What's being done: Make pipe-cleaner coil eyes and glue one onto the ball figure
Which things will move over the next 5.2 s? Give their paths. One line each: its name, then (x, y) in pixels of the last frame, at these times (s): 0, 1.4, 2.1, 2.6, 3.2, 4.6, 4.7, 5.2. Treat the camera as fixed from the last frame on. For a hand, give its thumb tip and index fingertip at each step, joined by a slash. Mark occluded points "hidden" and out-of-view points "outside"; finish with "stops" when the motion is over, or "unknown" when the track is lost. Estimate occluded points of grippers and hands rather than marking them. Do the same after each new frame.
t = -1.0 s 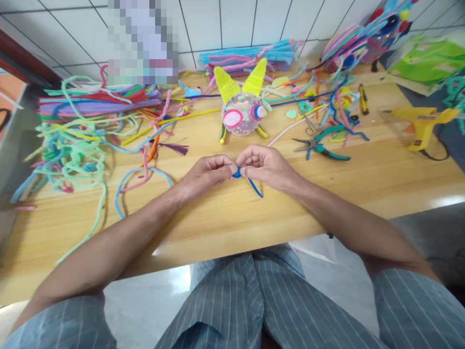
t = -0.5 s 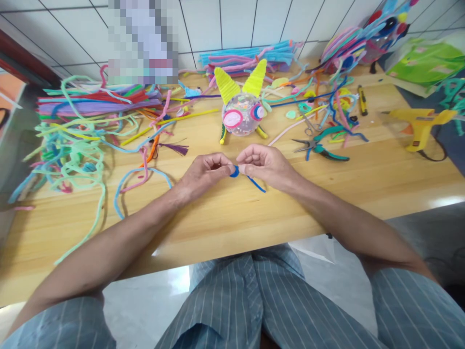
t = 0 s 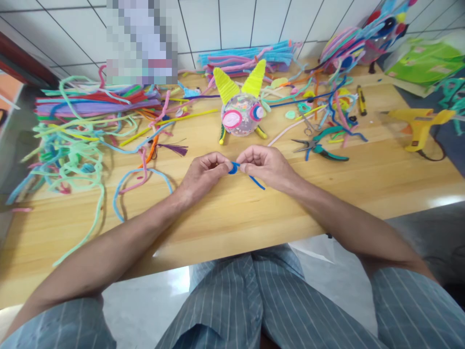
green-handled pliers: (316, 145) (316, 145) (316, 145) (316, 145) (319, 146) (350, 174) (356, 177) (339, 168)
right hand: (238, 169)/(239, 163) (234, 173)/(240, 166) (237, 174)/(239, 169) (244, 165)/(241, 165) (326, 149)/(325, 140) (337, 180)/(334, 192) (341, 185)/(343, 196) (327, 176)/(339, 185)

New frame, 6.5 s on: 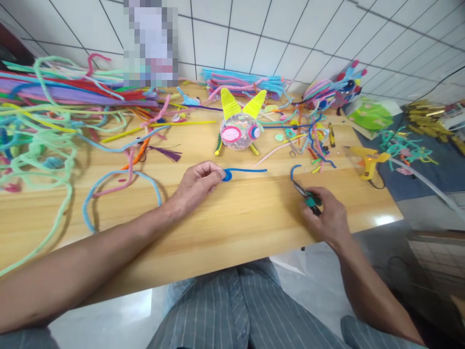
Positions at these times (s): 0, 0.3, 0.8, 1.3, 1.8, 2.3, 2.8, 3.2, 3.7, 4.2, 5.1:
blue pipe-cleaner coil: (227, 175) (230, 178) (232, 181) (233, 182) (233, 182) (233, 184) (230, 179) (231, 178) (232, 183) stops
green-handled pliers: (310, 200) (268, 186) (249, 183) (246, 183) (247, 183) (249, 186) (280, 177) (283, 183) stops
left hand: (223, 177)/(222, 178) (228, 178)/(225, 180) (231, 180)/(225, 187) (231, 181)/(224, 187) (229, 182)/(225, 187) (232, 184)/(226, 189) (229, 180)/(225, 185) (230, 178)/(228, 182) (232, 181)/(230, 185) stops
right hand: (303, 202)/(302, 192) (268, 191)/(262, 181) (245, 188)/(242, 181) (242, 189)/(242, 188) (241, 189)/(242, 187) (242, 190)/(242, 189) (275, 184)/(277, 171) (233, 183)/(230, 171) (237, 182)/(231, 176) (236, 183)/(232, 183) (233, 185)/(234, 180)

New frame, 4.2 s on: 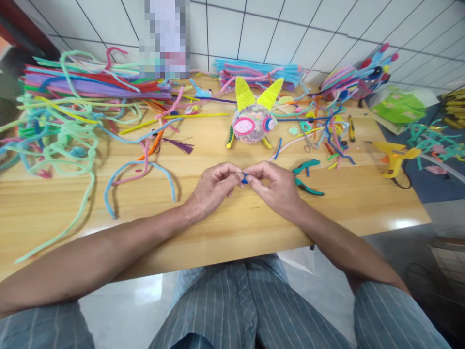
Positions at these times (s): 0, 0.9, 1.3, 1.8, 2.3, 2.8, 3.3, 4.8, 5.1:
right hand: (249, 176)/(244, 176) (246, 177)/(246, 173) (246, 172)/(252, 168) (246, 174)/(251, 168) (251, 180)/(248, 175) (249, 179)/(246, 171) (251, 179)/(244, 177) (249, 177)/(248, 175) (248, 175)/(245, 165)

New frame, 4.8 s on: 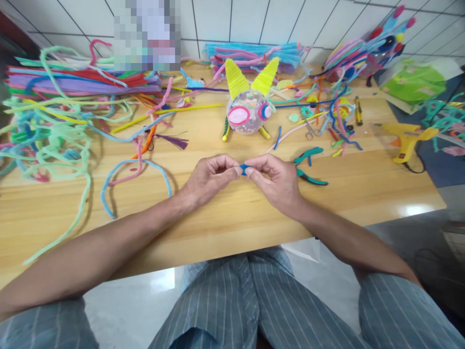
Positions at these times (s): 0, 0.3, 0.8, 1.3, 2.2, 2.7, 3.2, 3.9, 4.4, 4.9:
yellow hot glue gun: (408, 135) (408, 135) (408, 135) (408, 135) (414, 126) (416, 124) (295, 134) (284, 149) stops
right hand: (246, 170)/(244, 168) (245, 168)/(241, 157) (246, 169)/(233, 163) (246, 169)/(231, 165) unknown

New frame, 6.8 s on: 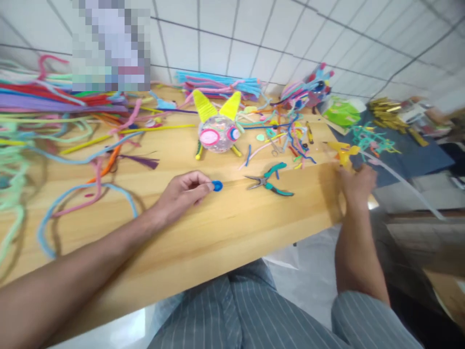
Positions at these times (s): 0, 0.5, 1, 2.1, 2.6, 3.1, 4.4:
left hand: (215, 189)/(209, 190) (211, 184)/(207, 186) (213, 182)/(210, 188) (214, 186)/(212, 191) (210, 194)/(218, 196) stops

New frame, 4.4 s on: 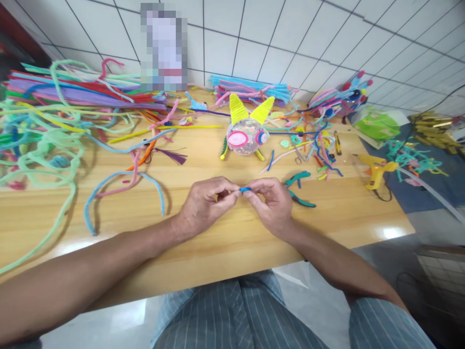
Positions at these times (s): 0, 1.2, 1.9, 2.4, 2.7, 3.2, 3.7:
left hand: (237, 193)/(240, 196) (239, 192)/(240, 196) (243, 190)/(240, 196) (247, 190)/(239, 189) (245, 188)/(237, 187) (244, 191)/(237, 189) (240, 194)/(237, 192)

